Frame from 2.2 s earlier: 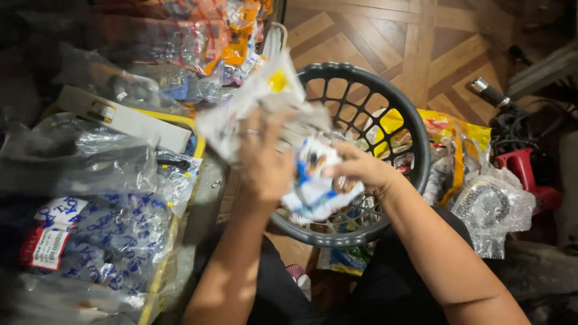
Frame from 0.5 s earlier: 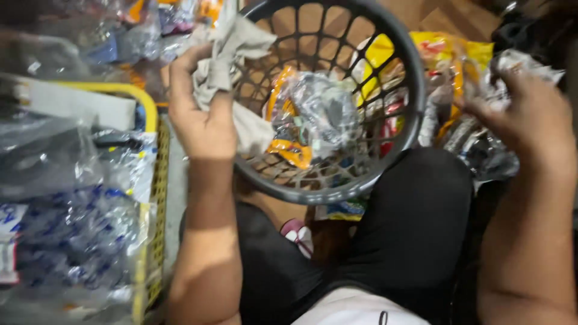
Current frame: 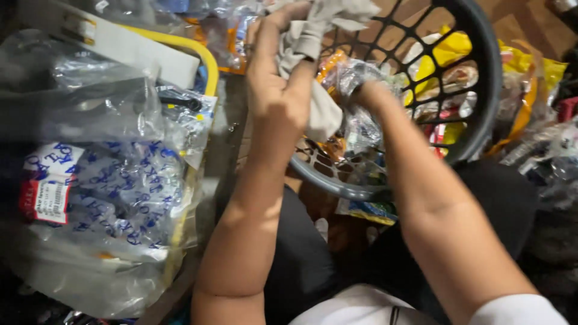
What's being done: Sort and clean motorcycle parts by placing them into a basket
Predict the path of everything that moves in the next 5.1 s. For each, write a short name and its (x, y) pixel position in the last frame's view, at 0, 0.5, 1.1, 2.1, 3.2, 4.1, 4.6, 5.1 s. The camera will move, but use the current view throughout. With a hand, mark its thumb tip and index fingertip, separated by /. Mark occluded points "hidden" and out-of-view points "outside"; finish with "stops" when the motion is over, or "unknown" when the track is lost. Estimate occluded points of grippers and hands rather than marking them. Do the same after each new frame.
grey cleaning cloth: (314, 54) (319, 39) (317, 40) (359, 63) (278, 90) (390, 106) (308, 45) (313, 51)
orange-edged parts packets: (332, 104) (333, 81) (350, 84) (470, 25) (470, 42) (410, 66) (441, 137) (461, 147)
left hand: (305, 61)/(308, 9) (314, 61)/(312, 5) (304, 63)/(301, 10) (367, 100)/(384, 77) (231, 44)/(261, 32) (428, 209)/(432, 120) (325, 70)/(312, 45) (323, 79)/(324, 40)
right hand: (351, 108)/(359, 106) (327, 127)/(328, 125) (381, 84)/(380, 82) (407, 64)/(384, 75) outside/(573, 10) (425, 67)/(409, 62) (367, 125)/(362, 117) (375, 136)/(349, 85)

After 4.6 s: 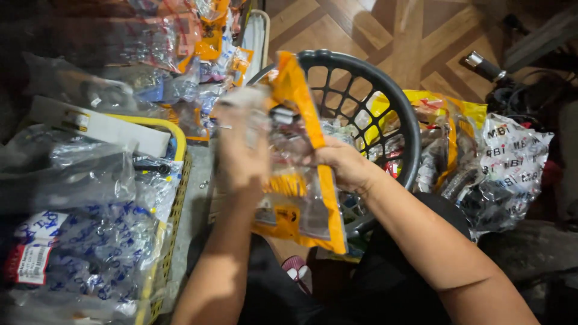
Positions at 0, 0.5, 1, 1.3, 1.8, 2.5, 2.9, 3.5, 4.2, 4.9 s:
grey cleaning cloth: (246, 107) (244, 112) (257, 113) (332, 140) (288, 133) (262, 154) (257, 149) (257, 143) (272, 138) (277, 136)
orange-edged parts packets: (296, 162) (290, 164) (298, 163) (336, 94) (347, 92) (319, 139) (310, 165) (310, 167) (312, 161) (509, 198)
left hand: (264, 123)/(249, 106) (258, 131)/(249, 103) (276, 139)/(268, 120) (341, 173)/(353, 157) (303, 156)/(306, 134) (265, 134)/(257, 114) (249, 127)/(237, 107) (258, 126)/(246, 107) (279, 134)/(278, 115) (264, 128)/(268, 107)
right hand: (313, 161)/(308, 155) (319, 169)/(289, 131) (316, 160)/(297, 136) (367, 92)/(363, 88) (384, 88)/(382, 82) (336, 126)/(327, 107) (310, 153)/(295, 132) (306, 158)/(290, 138) (310, 153)/(303, 156) (459, 185)/(490, 162)

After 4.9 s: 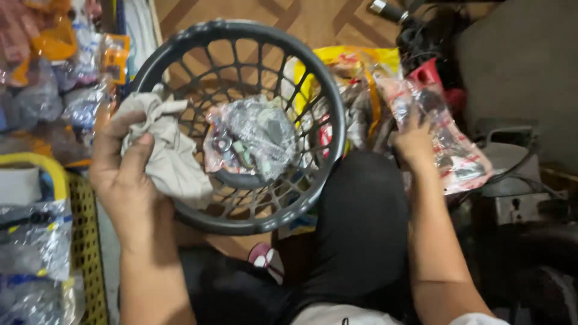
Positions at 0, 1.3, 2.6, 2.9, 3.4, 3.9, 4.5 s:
grey cleaning cloth: (167, 149) (130, 147) (137, 105) (239, 132) (140, 157) (180, 182) (159, 117)
orange-edged parts packets: (438, 135) (421, 131) stops
bubble-wrapped part with looped black cable: (260, 134) (254, 119) (193, 133) (244, 93) (202, 133) (152, 140) (172, 166)
left hand: (146, 144)/(139, 118) (112, 132)/(104, 107) (176, 130)/(160, 105) (258, 148)/(269, 133) (95, 124)/(95, 109) (155, 128)/(142, 116) (201, 133)/(183, 107)
right hand: (394, 134)/(416, 104) (277, 131)/(281, 127) (219, 145)/(214, 117) (251, 124)/(244, 117) (251, 145)/(239, 142) (232, 136)/(222, 62) (232, 113)/(214, 126)

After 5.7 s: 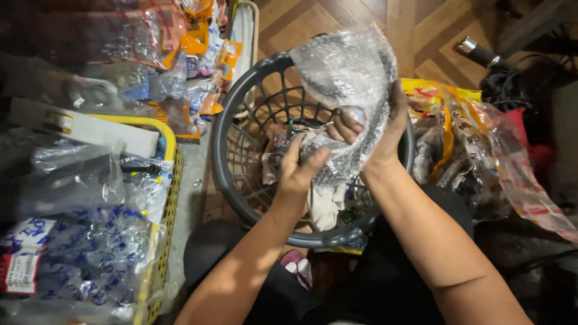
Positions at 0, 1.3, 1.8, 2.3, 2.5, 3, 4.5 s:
grey cleaning cloth: (325, 199) (291, 139) (264, 124) (253, 122) (253, 125) (276, 134) (302, 110)
bubble-wrapped part with looped black cable: (348, 99) (495, 137) (516, 176) stops
bubble-wrapped part with colored wires: hidden (333, 142) (333, 142) (333, 142) (333, 142) (329, 138) (354, 158)
left hand: (324, 153)/(315, 134) (282, 131)/(278, 116) (251, 115)/(239, 91) (241, 109)/(225, 87) (243, 113)/(226, 89) (285, 114)/(269, 96) (324, 139)/(314, 108)
right hand: (412, 80)/(356, 112) (478, 161)/(505, 164) (505, 192)/(538, 204) (403, 108)/(421, 76) (351, 106)/(357, 102) (334, 143)/(350, 120) (376, 118)/(338, 112)

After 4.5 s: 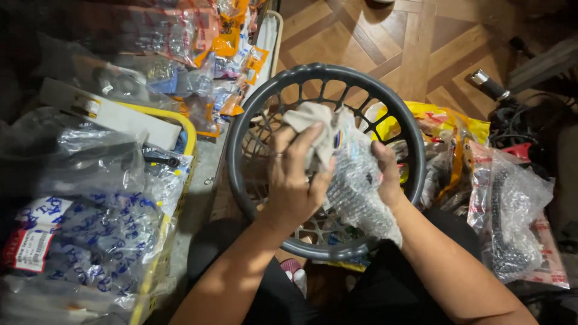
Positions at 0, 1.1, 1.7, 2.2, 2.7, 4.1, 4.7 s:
grey cleaning cloth: (312, 128) (337, 150) (316, 154) (299, 157) (323, 160) (265, 126) (278, 144)
bubble-wrapped part with colored wires: (357, 181) (400, 138) (314, 160) (382, 144) outside hidden hidden
translucent printed bag with black part: hidden hidden hidden hidden (372, 171) (343, 164) (328, 183)
left hand: (329, 158)/(323, 127) (334, 173)/(341, 159) (328, 153)/(300, 125) (333, 164)/(310, 163) (329, 160)/(323, 146) (277, 126)/(266, 107) (283, 135)/(276, 118)
right hand: (382, 142)/(346, 133) (446, 118)/(413, 102) (333, 168)/(331, 129) (332, 176)/(364, 118) (569, 227)/outside (322, 170)/(327, 164) (347, 173)/(334, 162)

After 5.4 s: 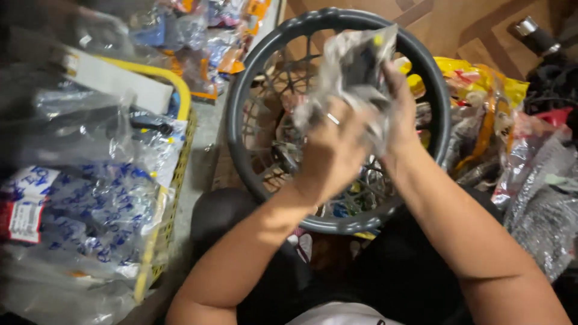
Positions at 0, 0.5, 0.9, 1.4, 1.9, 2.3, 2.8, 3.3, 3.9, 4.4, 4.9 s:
grey cleaning cloth: (339, 104) (235, 92) (289, 112) (341, 111) (283, 81) (304, 101) (332, 128) (315, 97) (312, 110) (328, 132) (380, 121)
translucent printed bag with black part: (357, 81) (343, 93) (326, 86) (329, 104) (347, 113) (385, 95) (357, 106) (335, 120) (362, 83) (364, 102) (387, 88)
left hand: (366, 134)/(374, 108) (218, 57)/(221, 46) (285, 82)/(271, 59) (370, 138)/(360, 96) (286, 66)/(275, 68) (300, 121)/(329, 97) (353, 111)/(339, 97) (329, 105)/(331, 78) (338, 111)/(330, 102) (349, 150)/(337, 129) (364, 147)/(390, 135)
right hand: (387, 73)/(367, 71) (393, 84)/(367, 68) (398, 65)/(390, 38) (374, 80)/(331, 86) (362, 75)/(360, 88) (412, 44)/(395, 55) (384, 66)/(343, 73) (365, 81)/(351, 87) (412, 58)/(380, 50) (382, 75)/(366, 74) (420, 58)/(397, 55)

